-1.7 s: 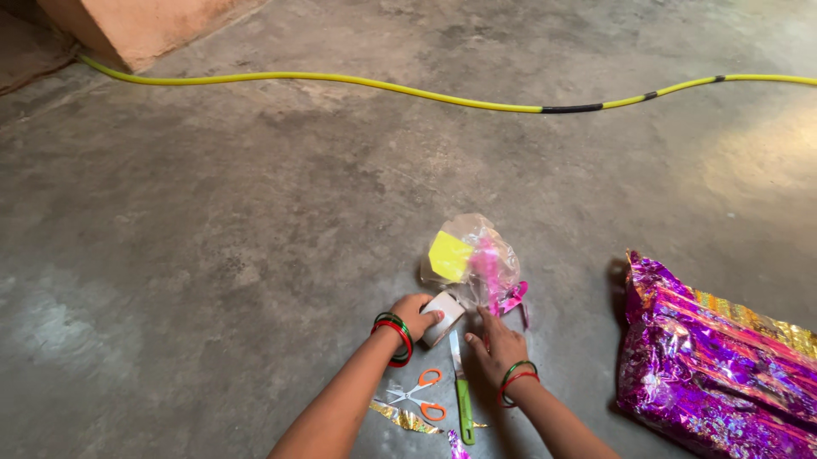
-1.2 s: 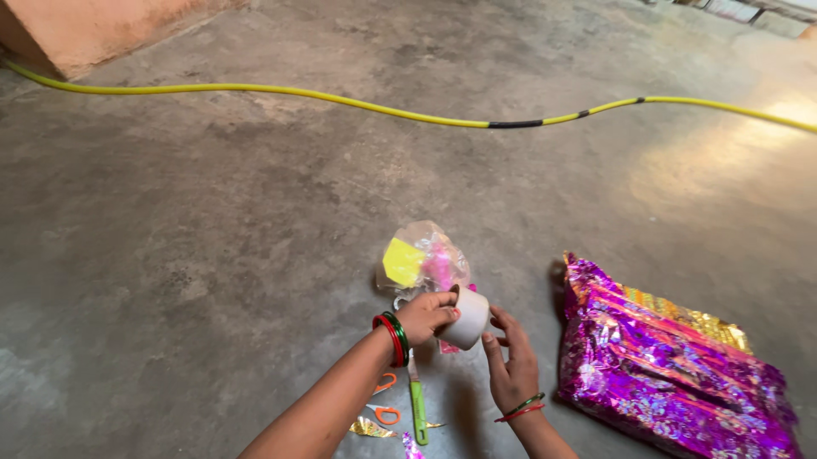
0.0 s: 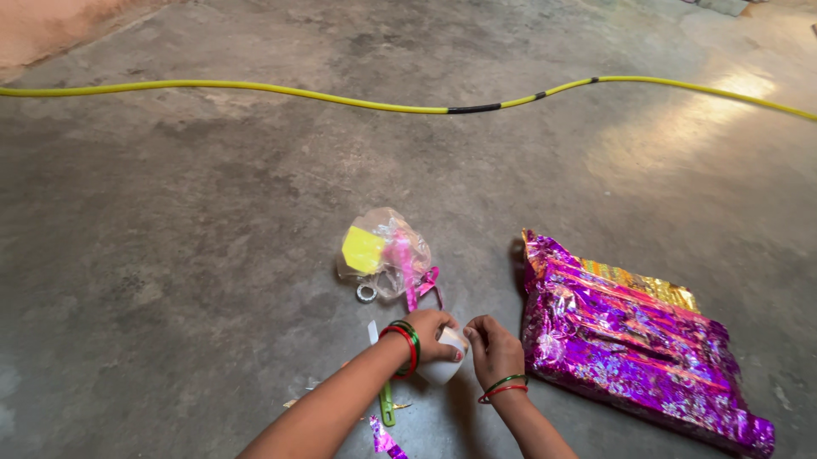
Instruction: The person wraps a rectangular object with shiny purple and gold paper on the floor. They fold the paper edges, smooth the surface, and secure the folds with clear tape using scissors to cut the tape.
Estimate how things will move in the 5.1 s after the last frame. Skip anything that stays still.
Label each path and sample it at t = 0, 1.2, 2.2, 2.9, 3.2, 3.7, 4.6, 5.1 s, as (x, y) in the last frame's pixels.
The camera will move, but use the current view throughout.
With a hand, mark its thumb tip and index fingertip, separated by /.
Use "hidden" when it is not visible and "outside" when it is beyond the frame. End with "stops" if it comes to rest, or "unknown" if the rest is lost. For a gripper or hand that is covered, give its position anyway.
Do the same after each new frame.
roll of clear tape: (443, 356) (431, 313) (439, 324) (431, 329) (431, 329) (413, 319) (450, 319) (460, 329)
orange-handled scissors: hidden (353, 394) (363, 377) (450, 310) (458, 321) (497, 361) (455, 361) (437, 364)
left hand: (457, 359)/(452, 330) (346, 376)/(351, 365) (354, 386)/(358, 362) (445, 313)/(439, 312) (452, 304)/(443, 303) (453, 308)/(451, 297) (433, 312)/(424, 313) (436, 320)/(433, 325)
right hand: (469, 329)/(472, 329) (456, 318)/(461, 302) (472, 318)/(490, 289) (464, 320)/(465, 300) (460, 329)/(470, 316) (498, 363)/(491, 375) (461, 365)/(442, 367) (444, 365)/(423, 375)

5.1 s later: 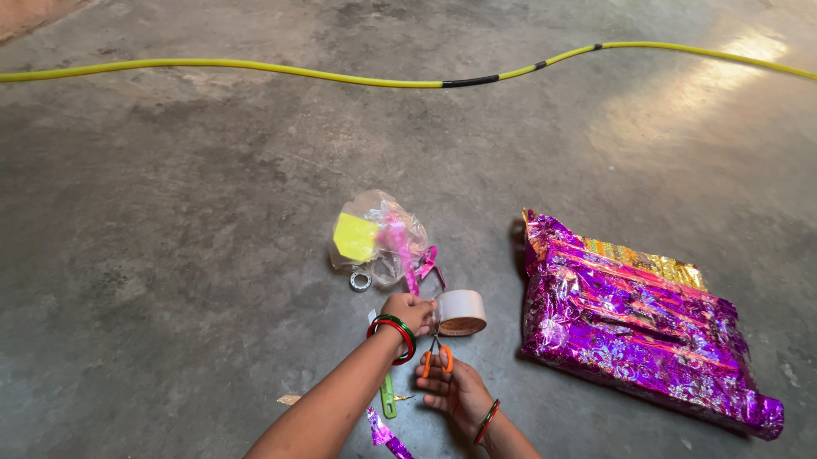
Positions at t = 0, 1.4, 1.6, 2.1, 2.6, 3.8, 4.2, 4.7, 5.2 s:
roll of clear tape: (461, 312) (461, 314) (463, 316) (463, 314) (466, 317) (441, 297) (447, 299) (439, 302) (437, 291)
orange-handled scissors: (437, 353) (440, 351) (440, 349) (440, 346) (440, 342) (441, 335) (444, 327) (426, 351) (436, 358)
left hand: (436, 303)/(432, 308) (431, 309)/(429, 312) (433, 309)/(431, 312) (434, 309)/(431, 312) (433, 311)/(432, 313) (426, 314)/(426, 317) (424, 316)/(424, 316) (416, 298)/(419, 301) (433, 304)/(431, 303)
right hand: (445, 351)/(423, 361) (439, 349)/(430, 361) (444, 347)/(430, 360) (450, 341)/(429, 357) (448, 340)/(430, 353) (447, 327)/(437, 349) (447, 325)/(439, 338) (426, 367)/(437, 341) (448, 369)/(449, 352)

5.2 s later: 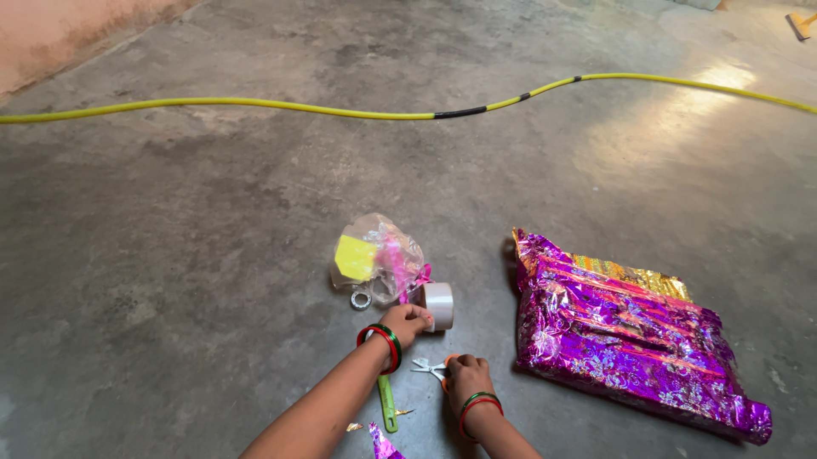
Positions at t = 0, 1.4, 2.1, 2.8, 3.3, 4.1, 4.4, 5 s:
roll of clear tape: (435, 306) (422, 288) stops
orange-handled scissors: (437, 370) hidden (434, 390) stops
cut piece of clear tape: hidden (689, 299) (688, 357) (634, 348) (633, 342) (586, 319) hidden hidden
left hand: (431, 319)/(430, 318) (667, 308)/(656, 292) (646, 434)/(648, 376) (610, 402)/(601, 361) (629, 424)/(613, 354) (635, 429)/(629, 375) stops
right hand: (448, 382)/(448, 365) (707, 312)/(710, 306) (691, 354)/(690, 356) (652, 348)/(644, 343) (649, 344)/(643, 339) (590, 343)/(581, 311) (589, 346)/(589, 291) (595, 329)/(600, 296)

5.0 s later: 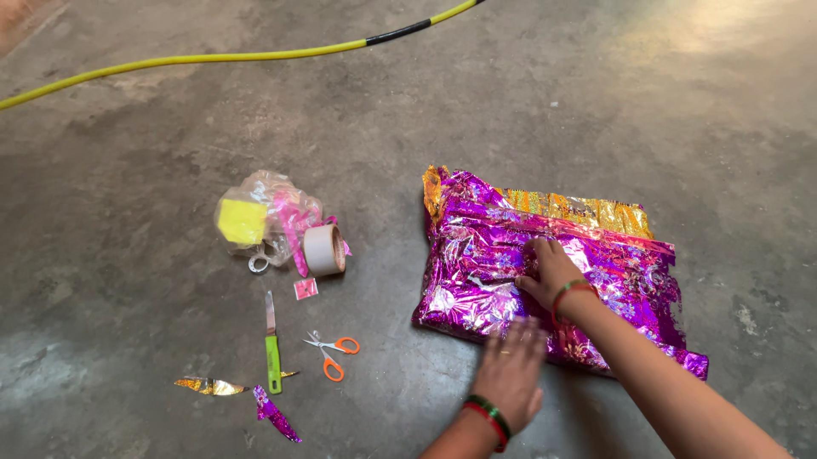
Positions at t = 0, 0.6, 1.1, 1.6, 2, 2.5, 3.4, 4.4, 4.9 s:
roll of clear tape: (324, 250) (324, 250) (324, 250) (324, 250) (324, 250) (324, 250) (335, 262) (229, 217) (230, 244)
left hand: (540, 392)/(540, 328) (510, 381)/(493, 303) (507, 368)/(501, 299) (509, 352)/(506, 295) (482, 338)/(482, 291) (389, 334)/(379, 287) (338, 319)/(307, 285) (256, 254)/(253, 235) (245, 271)/(247, 252)
right hand: (517, 281)/(530, 243) (498, 355)/(502, 299) (501, 356)/(506, 296) (505, 356)/(509, 294) (487, 337)/(484, 280) (394, 330)/(387, 278) (345, 275)/(358, 238) (280, 231)/(296, 183) (268, 249)/(270, 205)

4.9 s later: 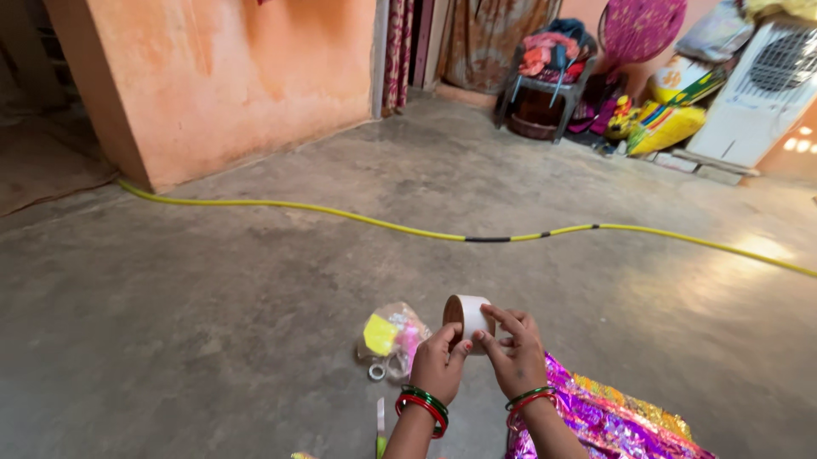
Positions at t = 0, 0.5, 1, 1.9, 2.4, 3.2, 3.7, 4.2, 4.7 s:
roll of clear tape: (468, 323) (457, 348) (450, 389) (403, 430) (362, 395) (381, 395) (388, 403) (388, 406) (395, 413)
left hand: (467, 342)/(465, 332) (465, 367)/(449, 336) (461, 386)/(456, 363) (410, 440)/(412, 426) (365, 407)/(361, 402) (387, 410)/(386, 397) (388, 413)/(376, 382) (397, 409)/(392, 398) (397, 405)/(392, 400)
right hand: (480, 334)/(487, 308) (470, 350)/(472, 347) (464, 367)/(464, 360) (428, 407)/(423, 363) (388, 458)/(401, 435) outside/(455, 458) outside outside outside

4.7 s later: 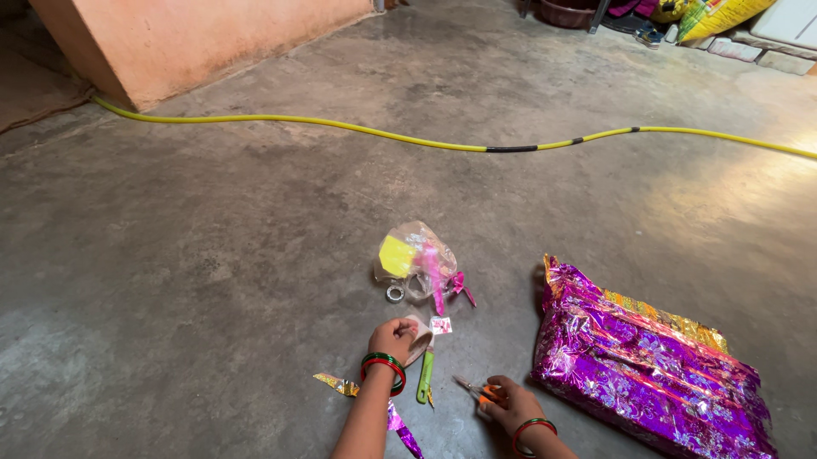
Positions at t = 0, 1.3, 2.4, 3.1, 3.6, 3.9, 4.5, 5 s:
orange-handled scissors: (483, 394) (455, 387) (430, 376) stops
left hand: (416, 331)/(411, 326) (410, 354)/(404, 318) (404, 369)/(406, 322) (402, 369)/(405, 320) (404, 366)/(406, 317) (403, 364)/(405, 317) (378, 325)/(394, 346) (406, 352)/(405, 354)
right hand: (483, 407)/(489, 383) (460, 392)/(445, 391) (435, 384)/(421, 384) (435, 386)/(423, 386) (436, 380)/(422, 390) (434, 382)/(421, 392) (432, 383)/(422, 387) (432, 373)/(417, 382)

